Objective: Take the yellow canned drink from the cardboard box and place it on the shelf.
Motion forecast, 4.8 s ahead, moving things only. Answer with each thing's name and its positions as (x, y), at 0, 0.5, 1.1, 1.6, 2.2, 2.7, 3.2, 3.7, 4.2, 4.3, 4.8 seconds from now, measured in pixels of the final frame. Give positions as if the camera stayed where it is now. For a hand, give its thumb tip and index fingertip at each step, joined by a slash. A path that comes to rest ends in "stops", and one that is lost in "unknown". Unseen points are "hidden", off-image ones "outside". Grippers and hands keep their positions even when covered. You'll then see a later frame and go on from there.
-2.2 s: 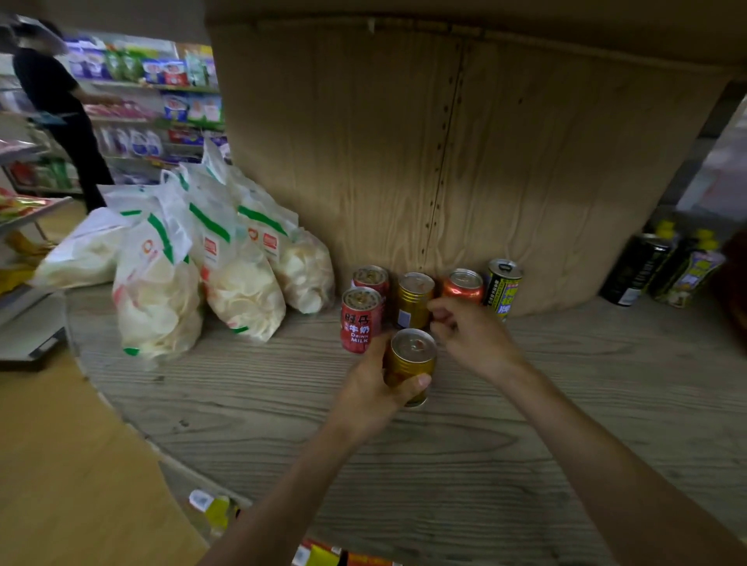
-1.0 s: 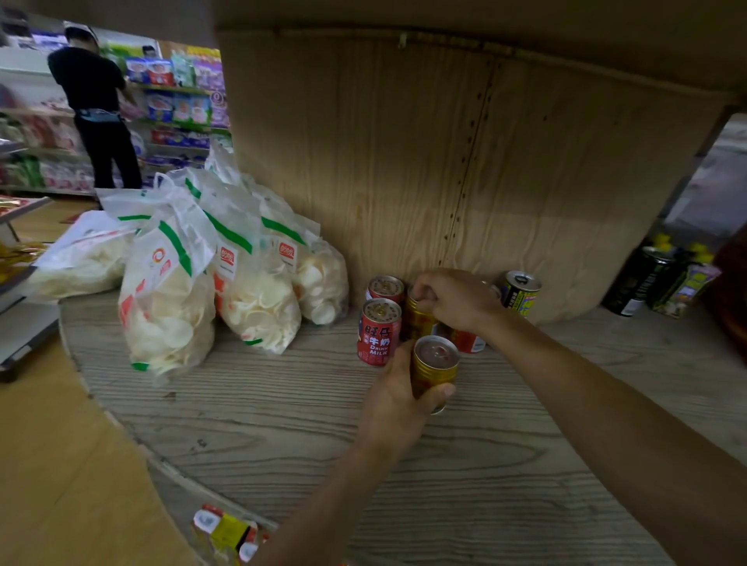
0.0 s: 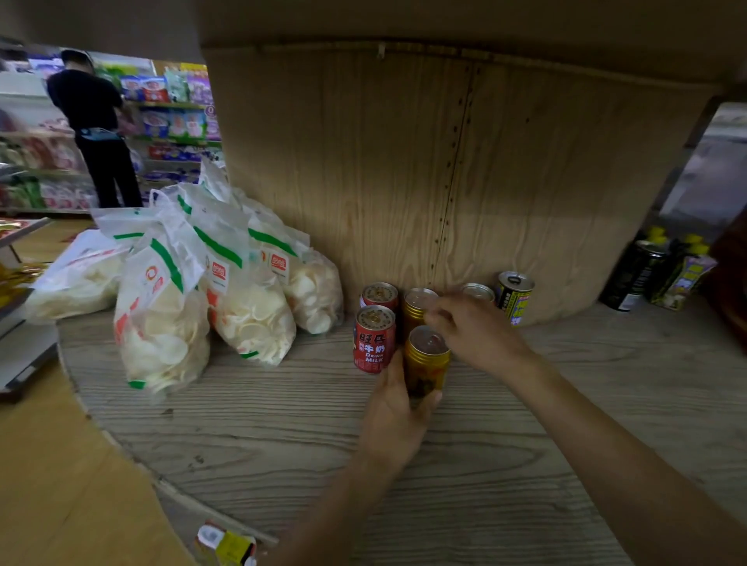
gold drink can: (426, 361) (424, 352) (419, 346) (435, 360) stops
red-orange drink can: (475, 299) (475, 299) (475, 299) (475, 299) (476, 327) (461, 321) stops
tall colorful drink can: (511, 299) (511, 299) (511, 299) (511, 299) (511, 299) (511, 299) (503, 327) (510, 315) (499, 312) stops
left hand: (442, 388)/(404, 342) (417, 385)/(400, 342) (425, 395)/(407, 356) (448, 413)/(437, 365) (434, 324)/(438, 308) (454, 315)/(458, 285) (460, 309)/(458, 278) (463, 316)/(455, 284) (464, 312)/(457, 289) (463, 312)/(457, 289) (462, 313)/(454, 279)
right hand: (430, 316)/(438, 328) (419, 377)/(437, 350) (424, 376)/(433, 347) (468, 390)/(462, 365) (468, 302)/(463, 299) (479, 302)/(467, 285) (490, 298)/(478, 277) (503, 299)/(507, 283) (494, 295)/(511, 288) (494, 288)/(506, 282) (493, 288)/(511, 285)

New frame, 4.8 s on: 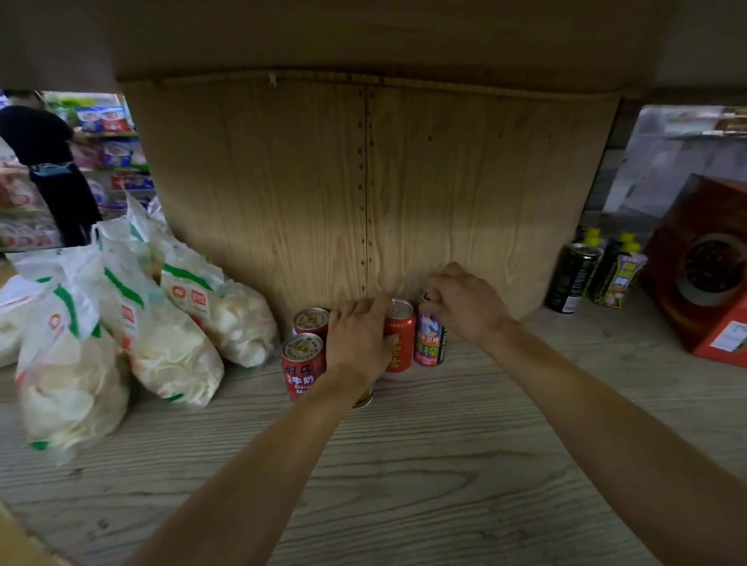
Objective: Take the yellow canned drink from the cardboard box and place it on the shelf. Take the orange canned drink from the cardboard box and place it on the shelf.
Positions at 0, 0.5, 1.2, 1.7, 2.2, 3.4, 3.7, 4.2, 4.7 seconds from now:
left hand: (394, 334)/(384, 300) (394, 333)/(383, 303) (425, 406)/(413, 376) (486, 484)/(472, 442) (591, 545)/(575, 525) outside outside outside outside
right hand: (423, 305)/(439, 301) (447, 308)/(441, 304) (463, 340)/(449, 299) (523, 459)/(509, 436) (612, 544)/(618, 538) outside outside outside outside

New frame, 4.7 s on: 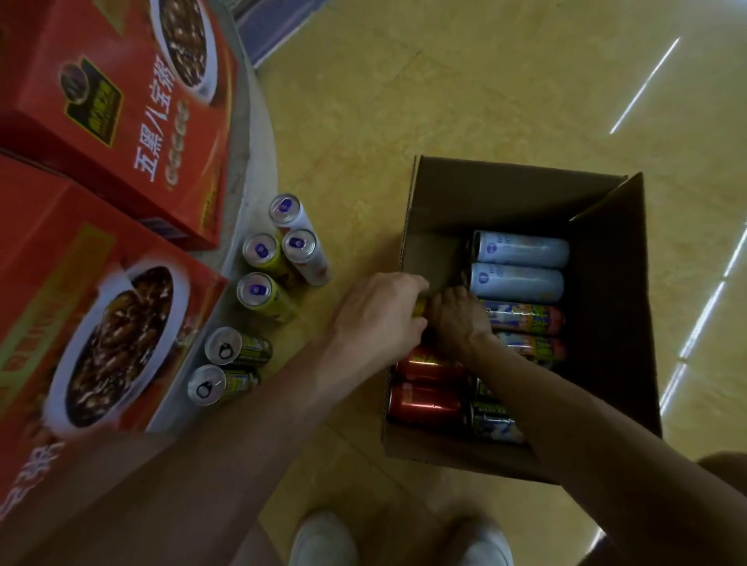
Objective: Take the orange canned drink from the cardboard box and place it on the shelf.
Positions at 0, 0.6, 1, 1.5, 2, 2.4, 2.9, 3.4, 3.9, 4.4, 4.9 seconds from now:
gold drink can: (423, 306) (469, 269) (480, 243) (491, 232) (479, 290) hidden hidden hidden hidden hidden hidden
left hand: (425, 311)/(428, 269) (478, 265)/(440, 241) (479, 236)/(467, 199) (499, 248)/(482, 222) (509, 331)/(453, 307) unknown
right hand: (425, 332)/(439, 299) (450, 303)/(490, 272) (459, 271)/(470, 245) (453, 274)/(470, 241) (440, 363)/(444, 340) unknown

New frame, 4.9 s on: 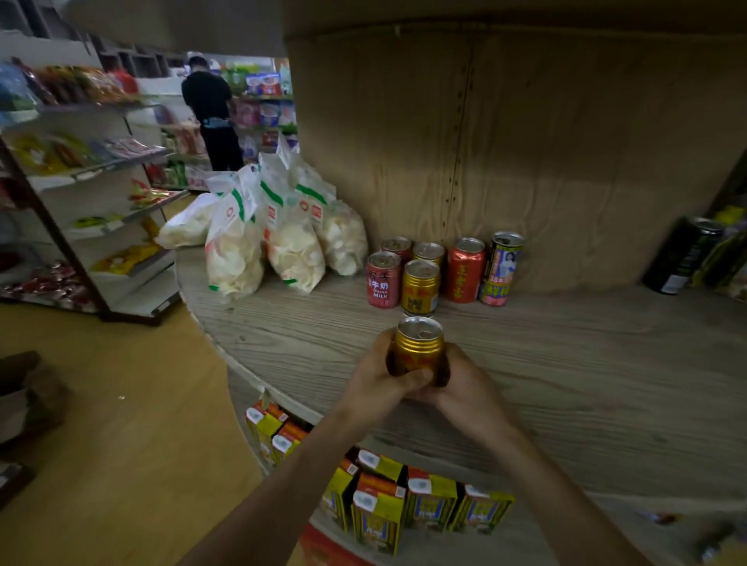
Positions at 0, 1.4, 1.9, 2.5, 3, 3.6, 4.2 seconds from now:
gold drink can: (418, 350) (415, 307) (412, 308) (410, 312) (410, 312) hidden hidden
left hand: (432, 375)/(412, 332) (420, 331)/(407, 292) (415, 335)/(405, 295) (424, 386)/(418, 362) outside outside outside
right hand: (399, 384)/(420, 352) (411, 336)/(418, 315) (402, 336)/(417, 311) (427, 392)/(439, 372) outside outside outside

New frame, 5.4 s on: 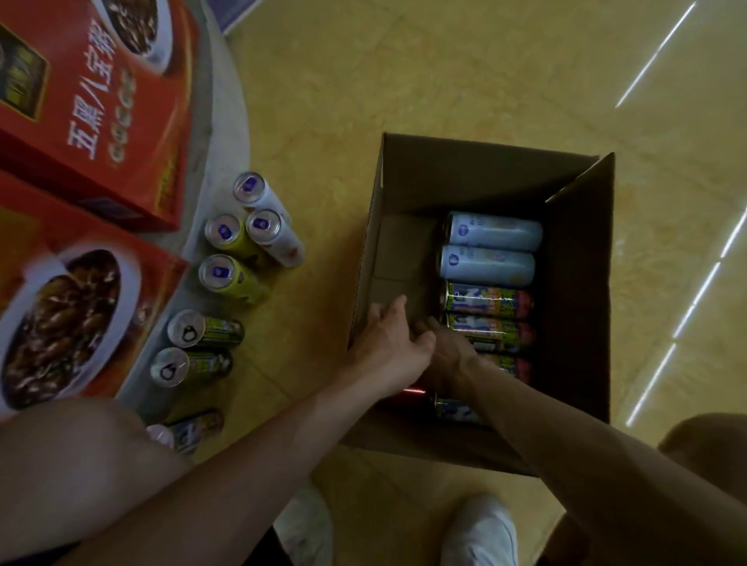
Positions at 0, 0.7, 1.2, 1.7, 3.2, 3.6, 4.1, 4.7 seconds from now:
red-orange drink can: hidden (411, 310) (455, 273) (438, 257) hidden hidden hidden hidden
left hand: (432, 327)/(406, 287) (436, 293)/(384, 260) (477, 277)/(458, 269) (452, 244)/(450, 237) unknown
right hand: (408, 365)/(401, 326) (400, 352)/(428, 306) (434, 306)/(483, 265) (422, 292)/(422, 281) unknown

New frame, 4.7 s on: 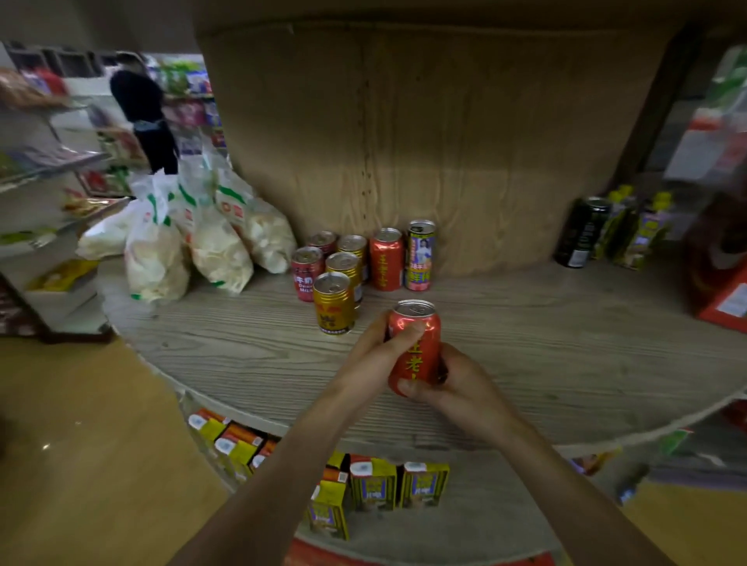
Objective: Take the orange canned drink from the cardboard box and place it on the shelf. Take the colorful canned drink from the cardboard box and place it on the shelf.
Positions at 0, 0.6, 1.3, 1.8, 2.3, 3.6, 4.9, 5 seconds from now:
red-orange drink can: (414, 347) (397, 308) (384, 276) (382, 275) (382, 277) hidden hidden hidden
left hand: (423, 326)/(421, 311) (411, 316)/(396, 292) (403, 307)/(369, 287) (399, 307)/(366, 287) (396, 308)/(370, 291) outside outside outside
right hand: (402, 387)/(411, 365) (377, 340)/(394, 317) (369, 298)/(397, 284) (381, 299)/(393, 289) (394, 313)/(398, 286) outside outside outside

